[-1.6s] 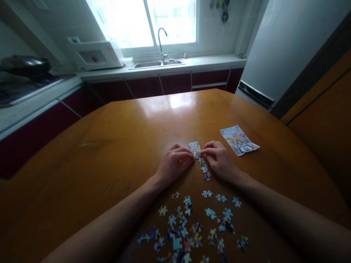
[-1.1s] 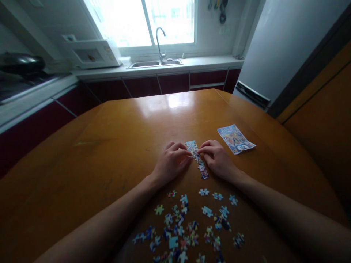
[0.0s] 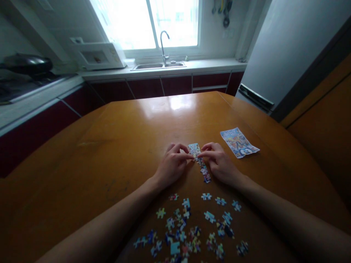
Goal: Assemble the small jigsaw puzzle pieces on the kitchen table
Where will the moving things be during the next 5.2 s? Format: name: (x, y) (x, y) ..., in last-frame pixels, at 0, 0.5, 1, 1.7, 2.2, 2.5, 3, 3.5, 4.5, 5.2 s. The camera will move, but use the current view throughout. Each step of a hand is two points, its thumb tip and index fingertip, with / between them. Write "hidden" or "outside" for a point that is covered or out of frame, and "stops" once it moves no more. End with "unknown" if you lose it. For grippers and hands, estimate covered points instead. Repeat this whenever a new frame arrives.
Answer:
left hand: (189, 158)/(195, 160) (183, 157)/(191, 156) (186, 155)/(191, 150) (187, 158)/(191, 159) (183, 159)/(193, 161) (179, 160)/(191, 157) (185, 157)/(192, 155) (187, 157)/(192, 155) stops
right hand: (207, 157)/(198, 160) (214, 153)/(204, 154) (209, 153)/(200, 157) (208, 156)/(200, 159) (209, 153)/(203, 156) (209, 152)/(203, 154) (197, 209)/(201, 212) (209, 251)/(212, 255) (207, 255)/(212, 256) outside

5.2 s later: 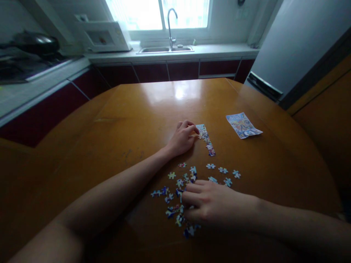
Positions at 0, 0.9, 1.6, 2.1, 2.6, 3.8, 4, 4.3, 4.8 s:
light blue and white puzzle piece: hidden (186, 220) (197, 154) (197, 150) (216, 123) (196, 153) (197, 161) stops
right hand: (191, 219)/(196, 218) (189, 222)/(190, 224) (198, 157)/(194, 152) (199, 154)/(197, 149) (217, 125)/(216, 123) (202, 153)/(196, 155) (202, 159)/(196, 163) (203, 156)/(196, 158) (215, 129)/(211, 125)

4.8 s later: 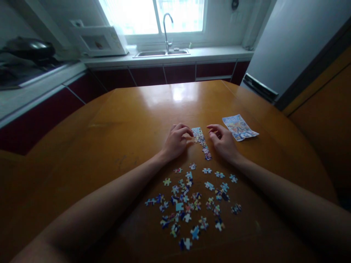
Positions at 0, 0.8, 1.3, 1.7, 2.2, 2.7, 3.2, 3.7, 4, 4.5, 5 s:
right hand: (211, 133)/(207, 128) (211, 135)/(206, 134) (211, 135)/(205, 134) (211, 135)/(205, 135) (210, 135)/(205, 135) (211, 135)/(205, 135) (210, 139)/(205, 140) (210, 138)/(204, 139) (213, 135)/(207, 137) (215, 135)/(210, 137) (210, 138)/(203, 139)

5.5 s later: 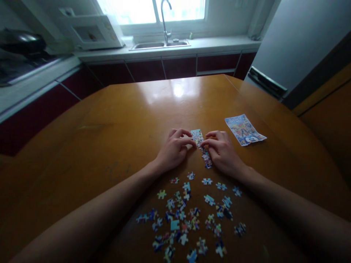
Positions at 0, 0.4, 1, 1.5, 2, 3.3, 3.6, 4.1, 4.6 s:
blue and yellow patterned puzzle piece: (202, 246) (202, 246) (202, 246) (202, 246) (202, 250) (198, 144) (198, 145) (199, 149) (199, 149)
left hand: (184, 145)/(196, 148) (183, 144)/(195, 145) (185, 143)/(193, 146) (185, 143)/(194, 146) (185, 143)/(194, 146) (197, 147)/(197, 142) (196, 146)/(197, 148) (198, 150)/(199, 151) (198, 151)/(200, 152)
right hand: (208, 146)/(201, 148) (213, 142)/(205, 143) (211, 145)/(205, 144) (204, 214)/(201, 219) (213, 250)/(208, 259) (200, 144)/(199, 144) (202, 142)/(200, 142) (209, 140)/(204, 143) (207, 143)/(202, 149)

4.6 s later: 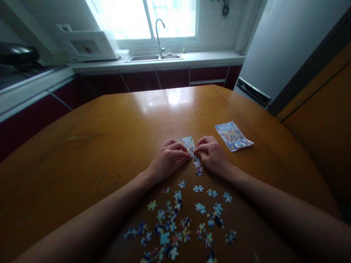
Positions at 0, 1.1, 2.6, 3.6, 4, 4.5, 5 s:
left hand: (189, 158)/(192, 160) (186, 156)/(192, 156) (175, 156)/(189, 154) (177, 158)/(191, 156) (176, 157)/(188, 155) (177, 156)/(187, 156) (178, 154)/(189, 157)

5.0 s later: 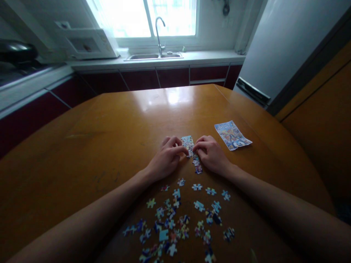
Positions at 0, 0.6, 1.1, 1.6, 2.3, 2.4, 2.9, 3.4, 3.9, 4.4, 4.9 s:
dark multicolored puzzle piece: (209, 217) (209, 217) (209, 217) (209, 217) (209, 217) (209, 217) (213, 212) (210, 213) (198, 177) (188, 147) (189, 151)
left hand: (177, 153)/(188, 156) (175, 154)/(189, 157) (174, 154)/(187, 155) (176, 153)/(189, 158) (176, 155)/(189, 158) (176, 155)/(189, 158) (179, 154)/(188, 156) (181, 154)/(188, 157) (181, 154)/(188, 156) (187, 152)/(187, 150) (187, 154)/(188, 153)
right hand: (198, 149)/(193, 154) (201, 149)/(194, 154) (199, 148)/(195, 152) (197, 153)/(191, 159) (199, 149)/(192, 150) (199, 148)/(191, 147) (212, 217)/(210, 218) (212, 220)/(209, 219) (211, 217)/(207, 226) (189, 151)/(187, 145) (191, 152)/(189, 150)

